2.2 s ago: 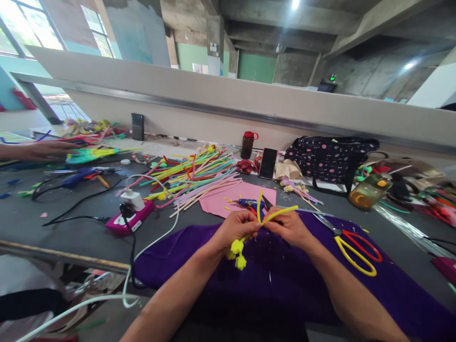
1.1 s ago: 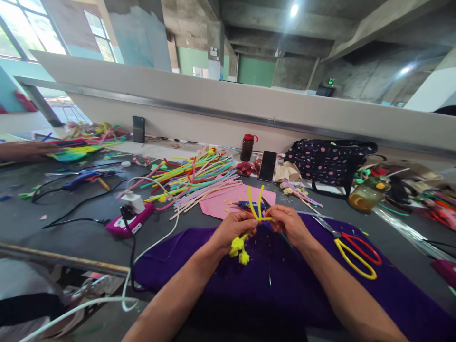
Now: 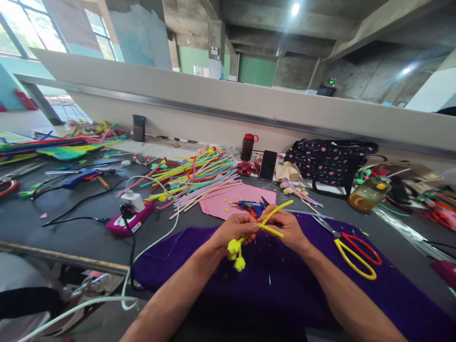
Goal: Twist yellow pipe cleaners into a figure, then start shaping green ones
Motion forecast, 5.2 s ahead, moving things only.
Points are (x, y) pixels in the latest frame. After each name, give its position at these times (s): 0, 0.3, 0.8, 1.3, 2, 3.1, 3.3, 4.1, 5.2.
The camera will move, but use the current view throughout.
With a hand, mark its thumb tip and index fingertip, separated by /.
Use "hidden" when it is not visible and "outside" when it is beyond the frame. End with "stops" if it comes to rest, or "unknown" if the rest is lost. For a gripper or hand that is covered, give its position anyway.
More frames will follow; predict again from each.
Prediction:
yellow pipe cleaner figure: (253, 233) (257, 226) (257, 225) (251, 233) (260, 225) (253, 233) (253, 234) (258, 226) (255, 231)
left hand: (261, 227)/(257, 231) (260, 224)/(257, 227) (261, 222)/(262, 222) (261, 225)/(258, 225) (259, 224)/(262, 225) (261, 225)/(258, 228) (262, 226)/(260, 228) (262, 225)/(261, 226) (262, 228)/(260, 231)

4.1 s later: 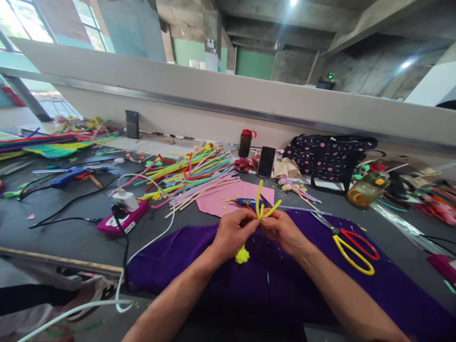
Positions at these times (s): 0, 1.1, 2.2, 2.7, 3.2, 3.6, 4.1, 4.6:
yellow pipe cleaner figure: (256, 225) (252, 230) (247, 234) (252, 230) (248, 233) (250, 235) (249, 237) (253, 230)

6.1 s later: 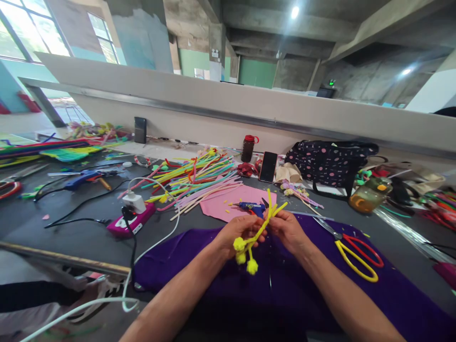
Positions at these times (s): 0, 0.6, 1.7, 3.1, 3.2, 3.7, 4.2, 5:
yellow pipe cleaner figure: (259, 234) (272, 212) (266, 223) (265, 221) (266, 220) (265, 225) (263, 222) (265, 229)
left hand: (258, 218)/(263, 224) (265, 231)/(271, 225) (273, 211)/(268, 219) (273, 214)/(271, 221) (273, 213)/(271, 220) (272, 216)/(272, 222) (271, 212)/(268, 218) (273, 214)/(271, 222)
right hand: (269, 221)/(267, 220) (279, 208)/(277, 211) (274, 213)/(273, 214) (274, 213)/(274, 217) (274, 212)/(273, 215) (274, 215)/(271, 213) (275, 210)/(277, 210) (274, 211)/(272, 213)

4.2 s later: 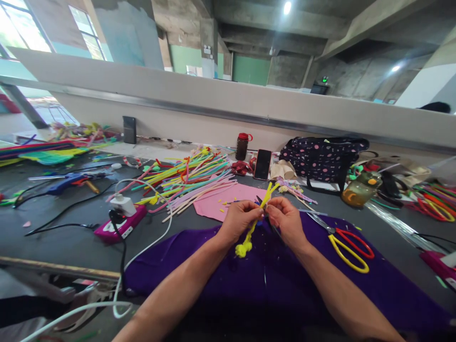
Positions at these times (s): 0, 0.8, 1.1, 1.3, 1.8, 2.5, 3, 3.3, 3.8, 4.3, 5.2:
yellow pipe cleaner figure: (256, 220) (258, 227) (260, 226) (259, 226) (260, 219) (258, 220) (260, 218) (255, 227) (256, 229) (257, 219) (259, 231)
left hand: (264, 210)/(262, 217) (266, 212)/(264, 220) (263, 210)/(266, 216) (265, 216)/(266, 218) (267, 215)/(264, 216) (265, 213)/(262, 216) (263, 215)/(262, 217) (265, 217)/(264, 222) (267, 218)/(265, 222) (259, 213)/(260, 216) (264, 214)/(267, 226)
right hand: (268, 208)/(270, 207) (267, 209)/(266, 211) (269, 209)/(267, 208) (271, 210)/(267, 208) (269, 209)/(269, 207) (268, 210)/(267, 207) (266, 213)/(266, 215) (267, 216)/(266, 215) (268, 212)/(265, 208) (265, 209)/(265, 211) (270, 217)/(266, 217)

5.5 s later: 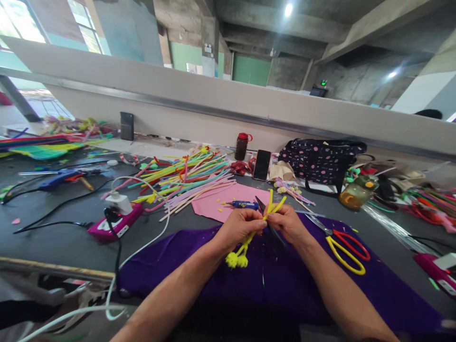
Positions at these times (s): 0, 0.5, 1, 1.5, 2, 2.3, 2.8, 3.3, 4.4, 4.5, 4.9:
yellow pipe cleaner figure: (256, 229) (257, 234) (255, 234) (259, 217) (251, 234) (253, 240) (253, 236) (254, 237) (253, 236) (252, 235) (251, 243)
left hand: (268, 223)/(264, 227) (266, 220)/(265, 231) (266, 222)/(266, 229) (258, 216)/(261, 219) (265, 223)/(264, 230) (267, 226)/(268, 233) (264, 220)/(262, 228) (264, 221)/(263, 230) (264, 225)/(262, 231) (266, 228)/(262, 228) (266, 229)/(264, 236)

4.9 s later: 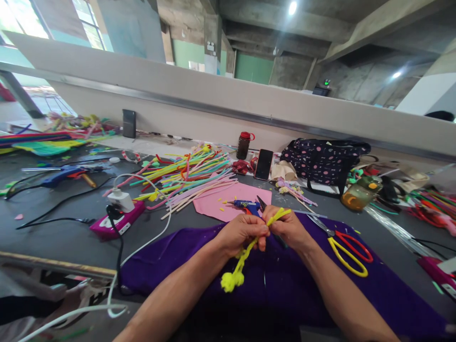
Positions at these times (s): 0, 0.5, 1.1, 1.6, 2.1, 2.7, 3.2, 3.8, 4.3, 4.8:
yellow pipe cleaner figure: (253, 243) (252, 226) (251, 236) (258, 240) (255, 231) (255, 231) (256, 232) (251, 229) (251, 228) (249, 233)
left hand: (269, 229)/(267, 236) (261, 218)/(261, 222) (265, 223)/(265, 230) (267, 224)/(270, 233) (264, 222)/(263, 223) (261, 224)/(263, 225) (264, 225)/(265, 227) (262, 216)/(260, 221) (261, 218)/(258, 224) (259, 226)/(258, 232)
right hand: (271, 226)/(269, 226) (266, 212)/(266, 218) (267, 220)/(266, 220) (270, 224)/(268, 222) (266, 215)/(263, 215) (267, 214)/(264, 218) (267, 219)/(266, 219) (266, 216)/(266, 219) (266, 219)/(263, 219) (267, 225)/(259, 222)

